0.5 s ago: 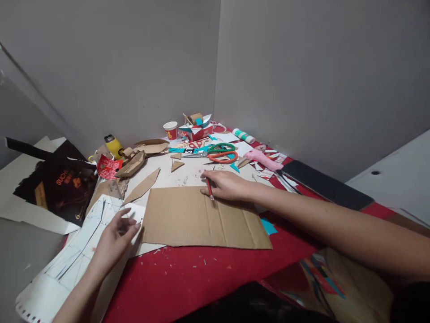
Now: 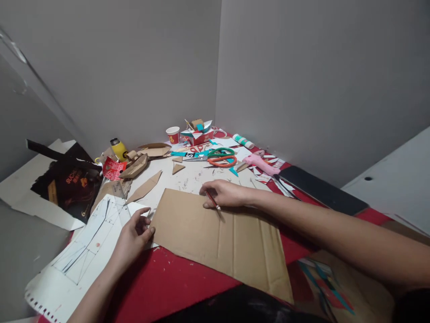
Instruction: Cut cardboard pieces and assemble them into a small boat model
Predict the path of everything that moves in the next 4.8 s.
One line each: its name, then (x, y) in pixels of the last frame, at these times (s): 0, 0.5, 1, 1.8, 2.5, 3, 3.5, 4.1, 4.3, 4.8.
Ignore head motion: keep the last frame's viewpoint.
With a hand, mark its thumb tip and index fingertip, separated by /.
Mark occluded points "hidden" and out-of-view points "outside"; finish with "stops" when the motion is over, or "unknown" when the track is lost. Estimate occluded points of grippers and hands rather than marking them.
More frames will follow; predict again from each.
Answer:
large rectangular cardboard sheet: (218, 235) (202, 204) (138, 204) (147, 207) (147, 193) (144, 184) (148, 191) (146, 187) (139, 183) (131, 182)
red and black pencil: (213, 201) (229, 165) (190, 180) hidden hidden hidden hidden hidden hidden hidden
scissors with orange and green handles: (214, 158) (214, 158) (214, 158) (209, 158) (205, 174) (207, 170) (210, 173) stops
left hand: (155, 226)/(152, 210) (145, 207)/(149, 200) (111, 198)/(107, 193) (98, 196)/(104, 190) (101, 198)/(100, 190) (139, 210)/(139, 206) (145, 212)/(142, 199) (127, 205)/(124, 189) (125, 203)/(123, 189) (132, 207)/(129, 205)
right hand: (204, 206)/(201, 198) (200, 171)/(203, 171) (188, 177)/(178, 173) (214, 162)/(214, 158) (191, 182)/(195, 185) (187, 187)/(185, 175) (191, 188)/(190, 179) (192, 184)/(190, 178) (191, 187)/(191, 182) (195, 180)/(197, 184)

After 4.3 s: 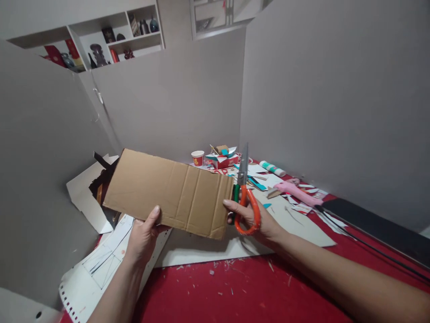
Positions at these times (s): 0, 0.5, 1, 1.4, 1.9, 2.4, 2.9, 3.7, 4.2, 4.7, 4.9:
large rectangular cardboard sheet: (169, 194) (164, 191) (122, 192) (117, 198) (142, 206) (154, 192) (172, 169) (162, 182) (165, 185) (176, 188) (174, 199)
scissors with orange and green handles: (242, 192) (247, 189) (212, 238) (200, 252) (250, 250) (262, 226) (283, 200) hidden (329, 216) hidden (336, 208)
left hand: (161, 207)/(157, 196) (166, 211)/(162, 210) (136, 205)/(143, 204) (136, 205)/(142, 201) (169, 203)/(182, 201) (197, 211)/(197, 206) (131, 219)/(132, 204) (178, 232)/(175, 227) (184, 236)/(182, 229) (164, 245)/(173, 226) (106, 241)/(132, 210)
right hand: (223, 201)/(221, 198) (228, 194)/(228, 200) (220, 242)/(208, 247) (209, 260)/(200, 264) (220, 255)/(208, 259) (224, 230)/(216, 244) (232, 204)/(223, 220) (236, 228)/(226, 239) (231, 228)/(224, 240) (244, 220)/(232, 241) (236, 223)/(230, 242)

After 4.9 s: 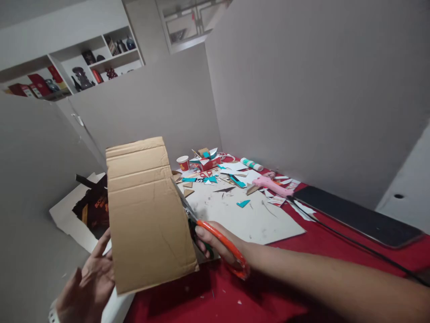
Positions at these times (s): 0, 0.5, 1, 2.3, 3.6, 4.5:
large rectangular cardboard sheet: (148, 214) (147, 233) (145, 239) (150, 247) (150, 245) (152, 244)
scissors with orange and green handles: (197, 223) (195, 228) (196, 233) hidden (197, 239) (195, 237)
left hand: (83, 264)/(112, 229) (130, 228)/(129, 210) (132, 232)/(129, 213) (131, 235)/(131, 214) stops
right hand: (196, 230)/(202, 247) (194, 237)/(205, 249) (193, 243)/(207, 251) unknown

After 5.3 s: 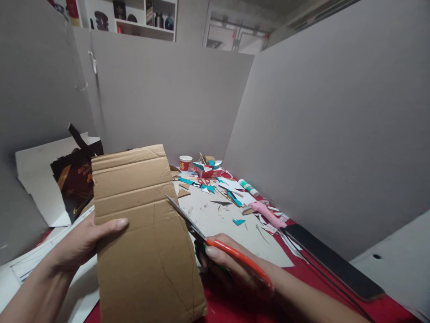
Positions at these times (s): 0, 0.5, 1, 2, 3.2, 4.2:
large rectangular cardboard sheet: (142, 235) (141, 235) (144, 236) (149, 235) (152, 240) (148, 241)
left hand: (128, 220)/(127, 193) (128, 220)/(126, 193) (129, 223)/(127, 194) (134, 217)/(135, 195) stops
right hand: (209, 247)/(213, 278) (209, 245)/(213, 277) (205, 245)/(217, 275) (204, 247)/(211, 269) unknown

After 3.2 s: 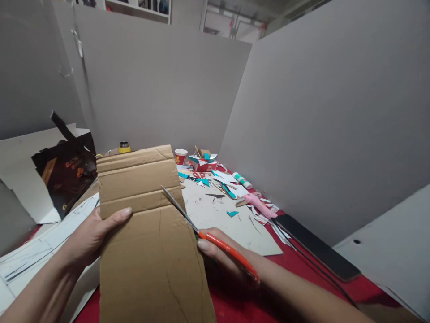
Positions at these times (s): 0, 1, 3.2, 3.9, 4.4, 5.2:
large rectangular cardboard sheet: (148, 235) (143, 236) (103, 185) (126, 181) (120, 186) (124, 190)
scissors with orange and green handles: hidden (199, 236) (169, 257) (188, 247) (181, 237) (182, 241)
left hand: (134, 208)/(125, 188) (131, 209)/(126, 190) (121, 208)/(122, 209) (152, 195)/(150, 200) (150, 197)/(149, 203) (152, 202)/(152, 206)

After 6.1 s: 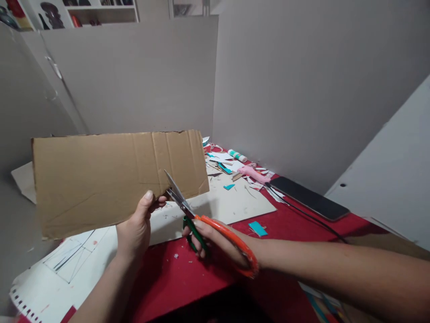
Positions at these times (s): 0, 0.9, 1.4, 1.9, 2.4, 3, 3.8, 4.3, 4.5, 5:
large rectangular cardboard sheet: (122, 181) (125, 180) (135, 172) (134, 172) (126, 177) (132, 173) (126, 170) (131, 172) (138, 172) (143, 173)
scissors with orange and green handles: (194, 218) (185, 215) (199, 219) (201, 221) (204, 234) (219, 230) (207, 224) (204, 223) (206, 225) (211, 231)
left hand: (153, 192)/(153, 196) (149, 193)/(153, 197) (158, 195)/(159, 200) (157, 196)/(160, 203) (148, 192)/(151, 197) (150, 194)/(155, 195) (157, 193)/(151, 189) (154, 189)/(149, 195) (156, 190)/(153, 197) (157, 191)/(158, 197)
right hand: (194, 218)/(186, 238) (184, 213)/(174, 237) (199, 218)/(188, 244) (201, 222)/(190, 247) (209, 238)/(192, 259) (224, 225)/(226, 270) (206, 219)/(212, 258) (206, 225)/(206, 254) (207, 228)/(211, 257) (213, 234)/(213, 261)

